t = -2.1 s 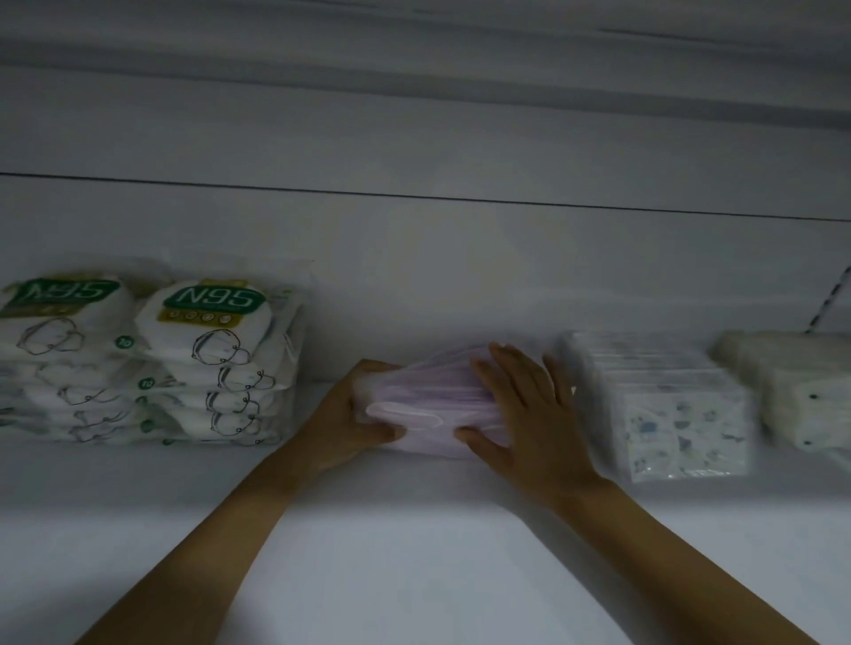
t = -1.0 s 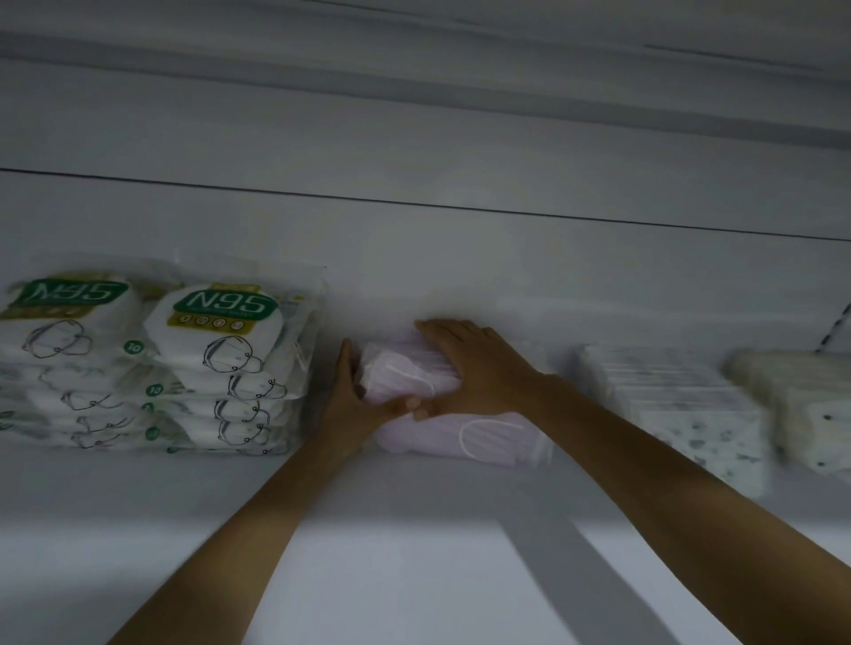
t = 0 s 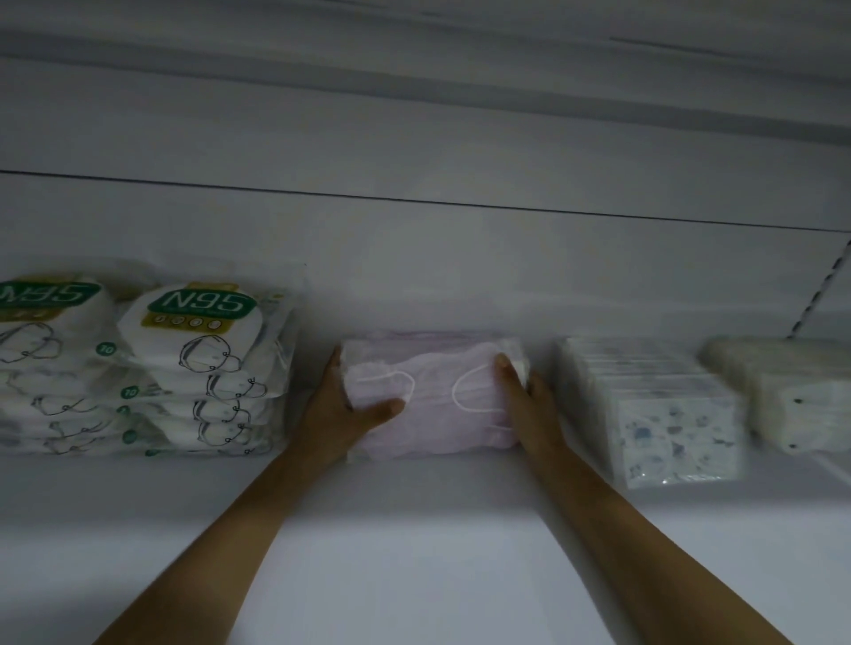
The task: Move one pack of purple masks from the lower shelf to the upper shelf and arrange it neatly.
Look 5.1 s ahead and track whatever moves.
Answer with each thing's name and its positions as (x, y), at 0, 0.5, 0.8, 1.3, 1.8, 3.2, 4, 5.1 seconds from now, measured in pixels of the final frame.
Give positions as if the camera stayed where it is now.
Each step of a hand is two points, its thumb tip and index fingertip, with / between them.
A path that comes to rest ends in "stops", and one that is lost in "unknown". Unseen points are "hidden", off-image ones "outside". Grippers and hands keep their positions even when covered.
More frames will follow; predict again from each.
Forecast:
bundle of purple masks: (432, 395) (433, 398) (440, 396) (453, 388) (442, 393) (441, 408) (443, 393) (446, 398)
left hand: (412, 402)/(351, 350) (403, 432)/(331, 336) (404, 424)/(329, 334) (410, 395)/(354, 328) (415, 421)/(330, 342) (421, 424)/(339, 345) (402, 416)/(332, 340) (394, 380)/(325, 322)
right hand: (494, 364)/(498, 374) (471, 376)/(540, 338) (422, 492)/(421, 489) (432, 454)/(430, 445) (459, 455)/(468, 439) (403, 318)/(418, 301) (472, 464)/(472, 470) (474, 469)/(484, 483)

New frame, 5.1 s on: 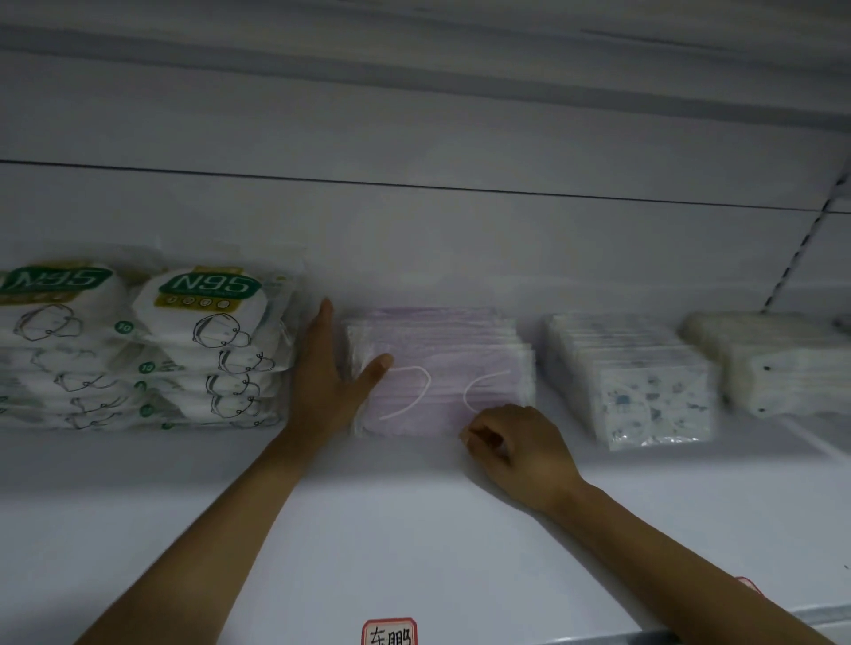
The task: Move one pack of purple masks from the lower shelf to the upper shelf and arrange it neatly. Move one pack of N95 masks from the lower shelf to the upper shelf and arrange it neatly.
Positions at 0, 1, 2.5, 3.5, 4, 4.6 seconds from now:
stack of N95 mask packs: (213, 346) (213, 346) (197, 386) (209, 406) (223, 397) (212, 396)
left hand: (393, 353)/(326, 301) (228, 520)/(209, 418) (191, 420)/(199, 366) (239, 417)/(200, 268) (258, 422)/(242, 322) (245, 451)/(226, 334)
right hand: (468, 433)/(478, 447) (354, 477)/(358, 428) (285, 301)/(242, 334) (243, 297)/(251, 305) (253, 270)/(261, 260) (210, 317)/(224, 306)

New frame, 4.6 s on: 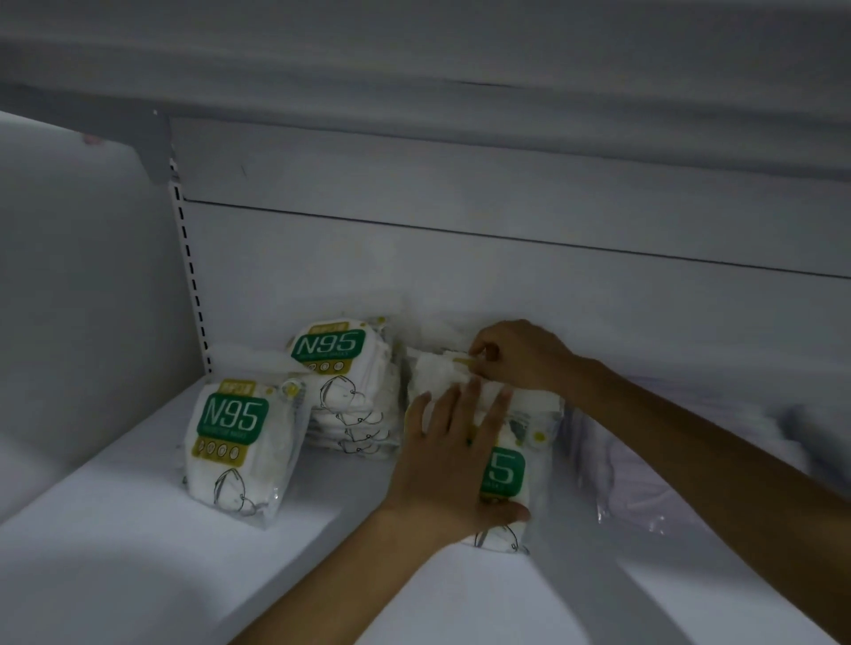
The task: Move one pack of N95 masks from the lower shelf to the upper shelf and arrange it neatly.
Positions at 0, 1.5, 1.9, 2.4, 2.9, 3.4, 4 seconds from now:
stack of N95 mask packs: (481, 446) (481, 445) (473, 438) (472, 433) (475, 430) (481, 431) (492, 431)
left hand: (527, 511)/(495, 386) (541, 556)/(510, 438) (516, 539)/(507, 443) (518, 550)/(527, 455) (515, 536)/(502, 458) (496, 483)/(506, 452) (302, 452)/(165, 398)
right hand: (464, 364)/(466, 353) (479, 349)/(482, 356) (475, 373)/(484, 353) (472, 377)/(483, 368) (500, 396)/(507, 401) (439, 353)/(465, 330) (384, 429)/(384, 414)

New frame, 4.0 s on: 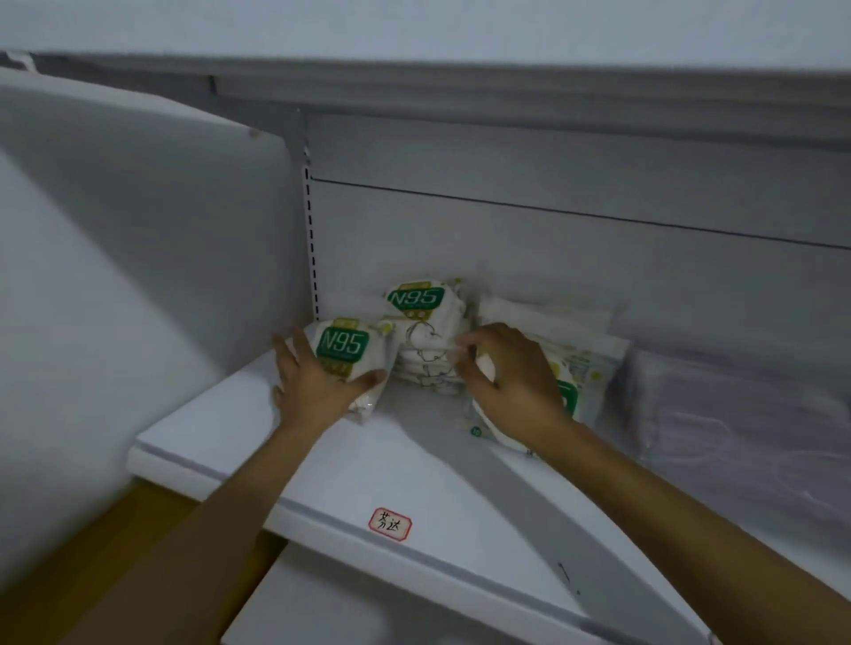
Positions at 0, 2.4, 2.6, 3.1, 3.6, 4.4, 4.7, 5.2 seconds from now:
stack of N95 mask packs: (548, 376) (548, 376) (548, 376) (533, 385) stops
single N95 mask pack: (346, 359) (416, 362) (406, 363) (418, 369) (404, 374) (419, 373) stops
left hand: (390, 375)/(296, 326) (377, 307)/(381, 307) (367, 289)/(369, 277) (420, 340)/(397, 317) (429, 381)/(368, 283) (458, 396)/(471, 371) (451, 396)/(458, 345) (448, 402)/(454, 341)
right hand: (455, 352)/(455, 348) (389, 386)/(383, 339) (379, 389)/(381, 353) (515, 400)/(538, 386) (541, 373)/(573, 380) (417, 268)/(424, 294) (428, 265)/(437, 285) (385, 272)/(389, 268)

